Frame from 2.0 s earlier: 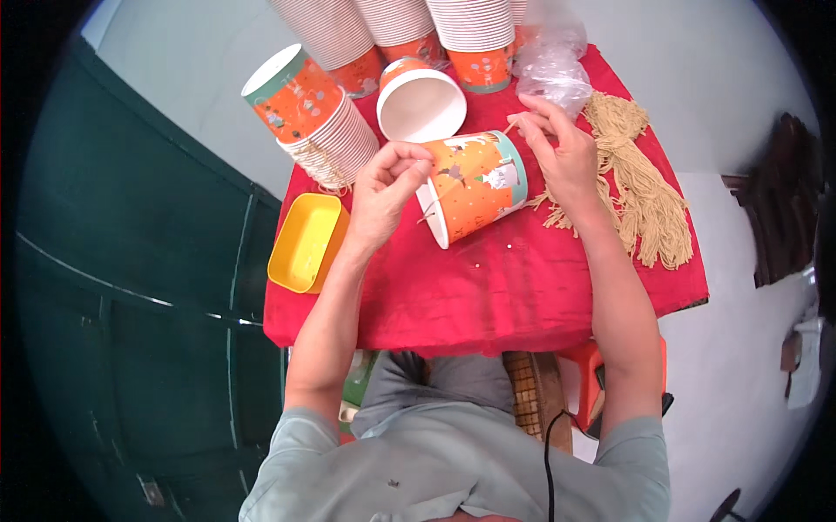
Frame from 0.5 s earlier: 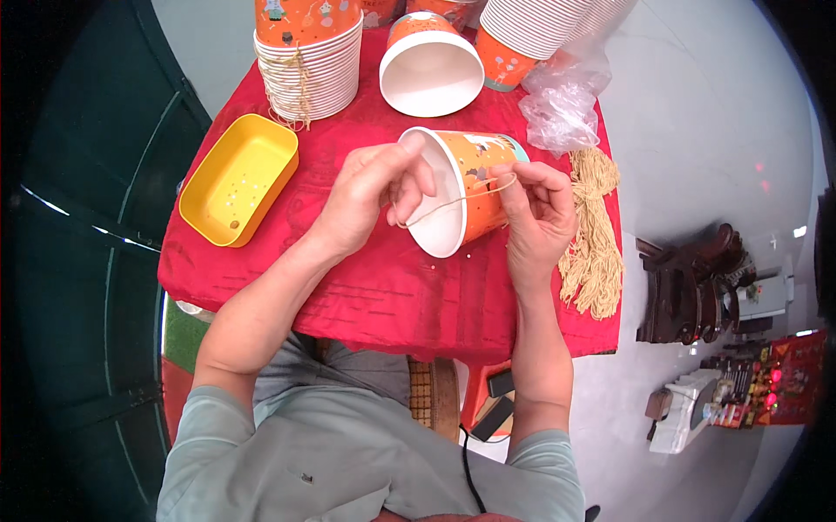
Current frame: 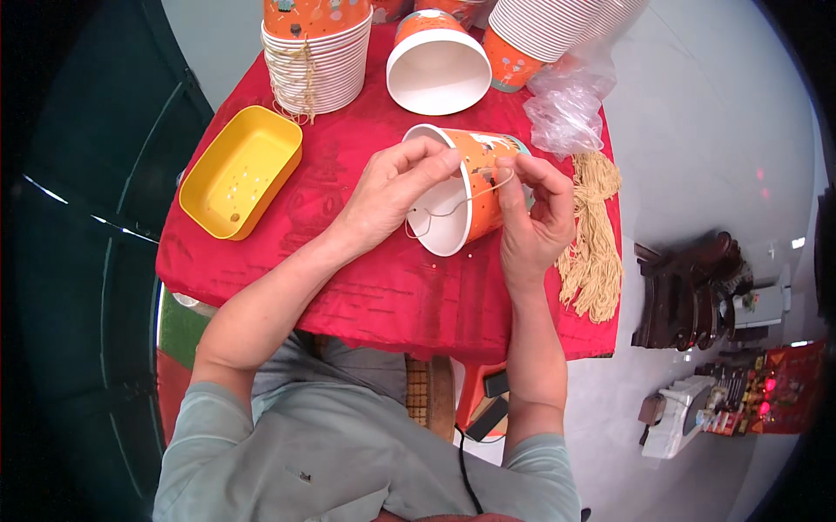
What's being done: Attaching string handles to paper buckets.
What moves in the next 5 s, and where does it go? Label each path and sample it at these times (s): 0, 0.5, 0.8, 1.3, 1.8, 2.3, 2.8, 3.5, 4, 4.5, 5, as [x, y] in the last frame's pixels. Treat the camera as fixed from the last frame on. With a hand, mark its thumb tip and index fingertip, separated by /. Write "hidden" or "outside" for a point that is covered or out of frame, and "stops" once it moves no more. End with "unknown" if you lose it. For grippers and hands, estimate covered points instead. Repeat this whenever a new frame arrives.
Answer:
tan string handle: [470, 198] [475, 198] [475, 198] [472, 193] [468, 192] [470, 200] [482, 196] [492, 211] [494, 218] [500, 222] [498, 226]
left hand: [451, 151]/[461, 166] [463, 176]/[477, 171] [463, 178]/[476, 169] [461, 178]/[475, 168] [454, 181]/[465, 184] [455, 179]/[466, 183] [446, 168]/[458, 176] [462, 203]/[471, 191] [452, 198]/[453, 196] [443, 185]/[455, 171] [457, 210]/[459, 200]
right hand: [501, 174]/[519, 160] [499, 175]/[515, 158] [497, 177]/[514, 159] [487, 179]/[502, 158] [477, 183]/[483, 170] [479, 182]/[484, 171] [502, 177]/[506, 165] [490, 198]/[500, 186] [495, 201]/[502, 191] [512, 199]/[521, 191] [495, 207]/[509, 197]

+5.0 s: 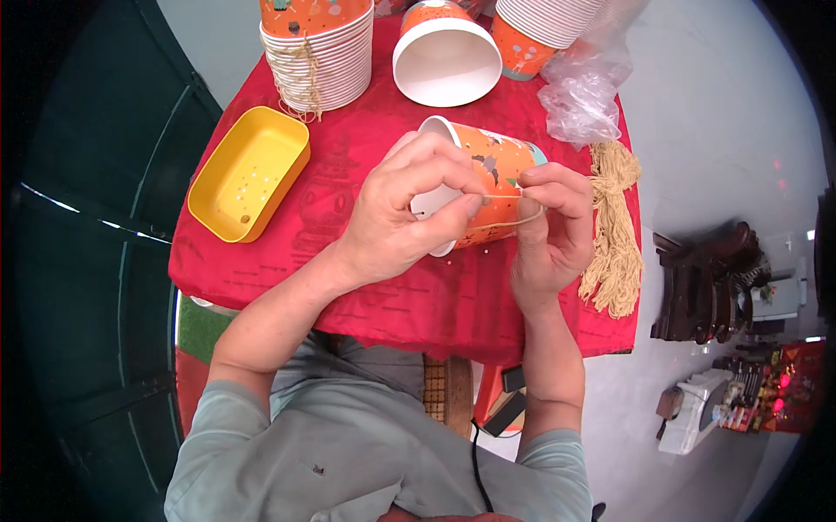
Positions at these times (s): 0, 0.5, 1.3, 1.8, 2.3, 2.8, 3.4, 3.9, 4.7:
tan string handle: [512, 223] [508, 222] [499, 224] [491, 220] [490, 221] [485, 222] [483, 216] [455, 211] [473, 193]
left hand: [469, 207]/[471, 196] [457, 186]/[453, 200] [463, 197]/[464, 160] [463, 197]/[461, 197] [442, 172]/[461, 200] [466, 217]/[470, 202] [434, 160]/[440, 191] [454, 184]/[452, 197] [459, 197]/[458, 186]
right hand: [509, 203]/[524, 192] [510, 200]/[521, 191] [504, 202]/[515, 193] [501, 200]/[511, 191] [496, 199]/[506, 190] [486, 204]/[499, 195] [486, 197]/[492, 186] [458, 210]/[476, 186] [478, 201]/[490, 196]

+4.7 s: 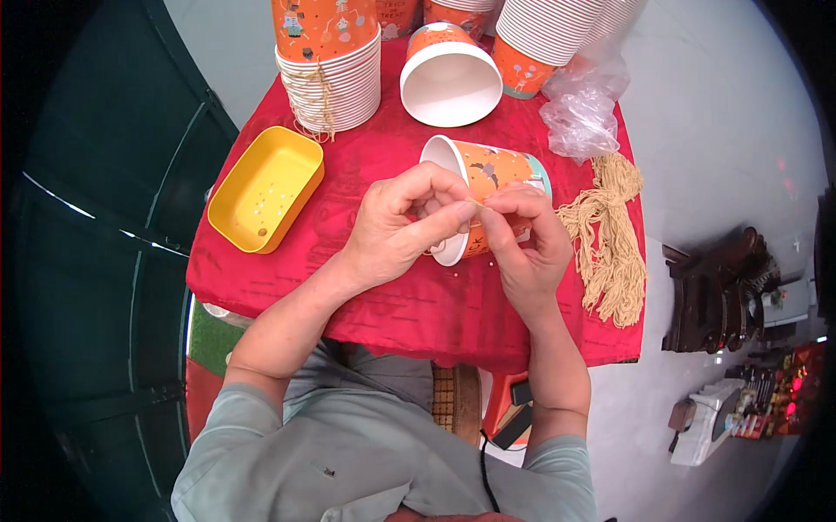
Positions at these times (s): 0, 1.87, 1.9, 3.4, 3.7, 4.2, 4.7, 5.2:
orange patterned paper bucket: [483, 196] [477, 181] [476, 182] [453, 188] [440, 182] [457, 160] [468, 179] [490, 201]
tan string handle: [475, 207] [503, 201] [502, 202] [485, 235] [488, 229] [466, 205] [463, 218] [492, 215]
left hand: [462, 212]/[461, 201] [472, 215]/[474, 175] [472, 216]/[473, 175] [450, 193]/[462, 201] [448, 195]/[458, 208] [457, 209]/[464, 200] [451, 208]/[460, 169] [486, 202]/[501, 183]
right hand: [481, 215]/[492, 210] [504, 199]/[513, 198] [503, 200]/[514, 198] [490, 217]/[490, 194] [496, 211]/[494, 192] [468, 214]/[475, 190] [479, 213]/[486, 203] [502, 207]/[498, 200]

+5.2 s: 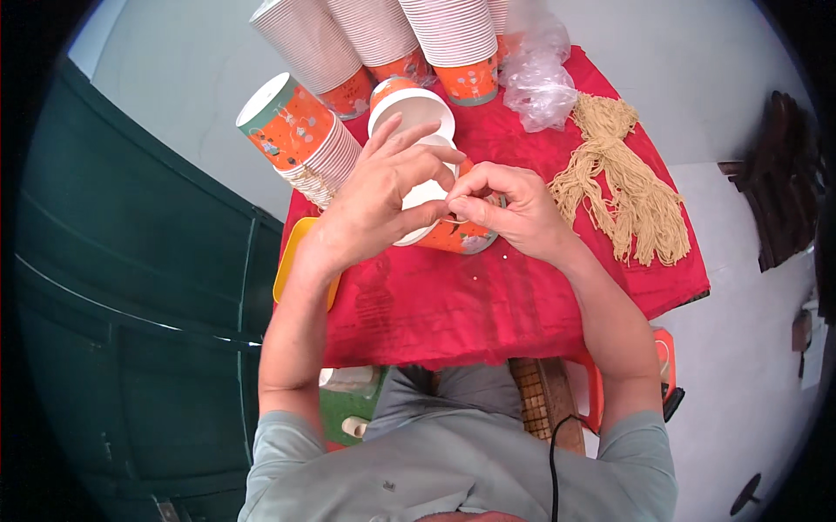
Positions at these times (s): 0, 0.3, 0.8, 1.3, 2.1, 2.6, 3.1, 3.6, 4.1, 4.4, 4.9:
orange patterned paper bucket: [447, 205] [432, 241] [450, 238] [446, 249] [452, 209] [452, 201] [453, 200] stops
tan string handle: [453, 215] [466, 224] [478, 251] [477, 251] [479, 234] [471, 237] [473, 234] [461, 212] [467, 233] [459, 212] [475, 223]
left hand: [446, 207]/[446, 187] [449, 207]/[445, 178] [425, 187]/[435, 178] [432, 199]/[430, 190] [443, 203]/[438, 191] [442, 204]/[437, 189] [448, 207]/[443, 195] [445, 204]/[437, 192] [446, 203]/[439, 189] [445, 203]/[439, 187] [452, 205]/[443, 190]
right hand: [456, 205]/[453, 201] [463, 193]/[460, 186] [452, 199]/[456, 188] [452, 198]/[454, 185] [464, 192]/[453, 188] [464, 189]/[459, 195] [467, 192]/[464, 200] [467, 206]/[458, 189] [464, 202]/[461, 193] [463, 208]/[460, 200] [472, 189]/[463, 184]

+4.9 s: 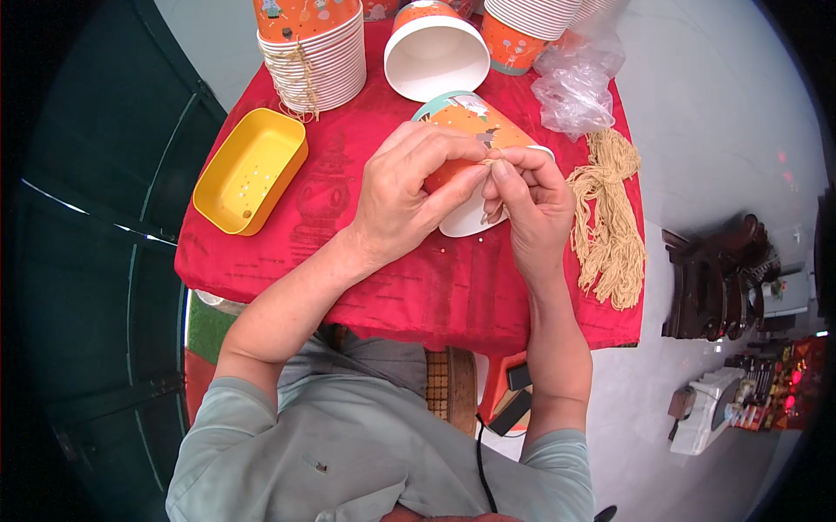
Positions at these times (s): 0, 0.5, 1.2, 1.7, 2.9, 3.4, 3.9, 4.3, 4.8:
orange patterned paper bucket: [481, 162] [482, 161] [486, 176] [494, 184] [506, 194] [511, 201] [520, 201] [521, 204] [527, 206]
tan string handle: [490, 202] [490, 202] [505, 162] [488, 199] [489, 221] [490, 222] [496, 207] [499, 213] [474, 173]
left hand: [474, 172]/[476, 152] [473, 172]/[473, 161] [462, 156]/[457, 148] [458, 159]/[455, 151] [470, 169]/[477, 152] [467, 169]/[469, 156] [453, 147]/[449, 143] [458, 152]/[453, 149] [460, 180]/[473, 147]
right hand: [502, 165]/[492, 154] [497, 170]/[497, 149] [529, 162]/[532, 146] [494, 161]/[483, 158] [493, 170]/[488, 162] [495, 169]/[489, 168] [508, 162]/[499, 162] [501, 169]/[508, 152] [479, 177]/[492, 160]

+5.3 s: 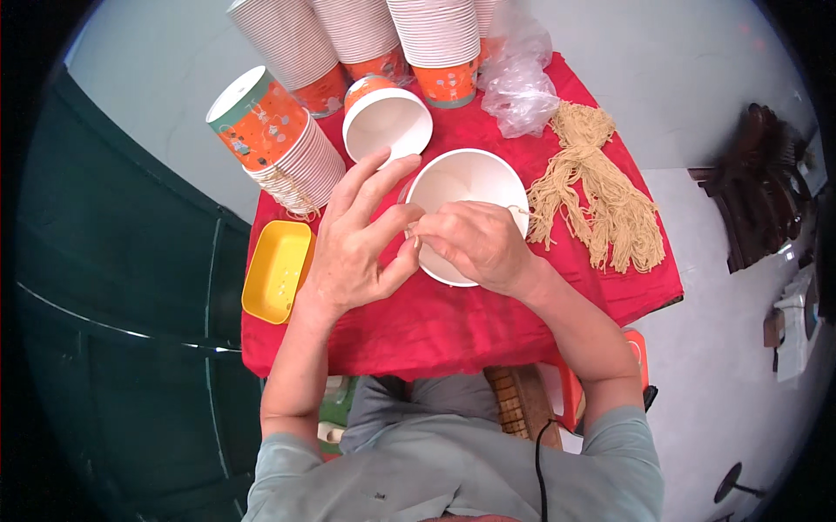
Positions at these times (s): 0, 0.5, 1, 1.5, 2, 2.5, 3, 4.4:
orange patterned paper bucket: [466, 218] [452, 228] [424, 237] [417, 232] [393, 212] [398, 190] stops
tan string handle: [503, 207] [414, 244] [407, 213] [370, 189] [358, 195] [375, 179] [378, 179] [389, 184]
left hand: [407, 238]/[412, 217] [393, 248]/[394, 240] [387, 260]/[378, 252] [397, 262]/[383, 262] [427, 234]/[415, 235] [432, 218]/[422, 217] [414, 218]/[413, 219] [411, 222]/[417, 209]
right hand: [427, 241]/[426, 226] [419, 249]/[416, 233] [399, 156]/[387, 149] [311, 147]/[308, 143] [432, 200]/[450, 198] [434, 209]/[440, 204] [441, 218]/[443, 213] [445, 222]/[442, 218]

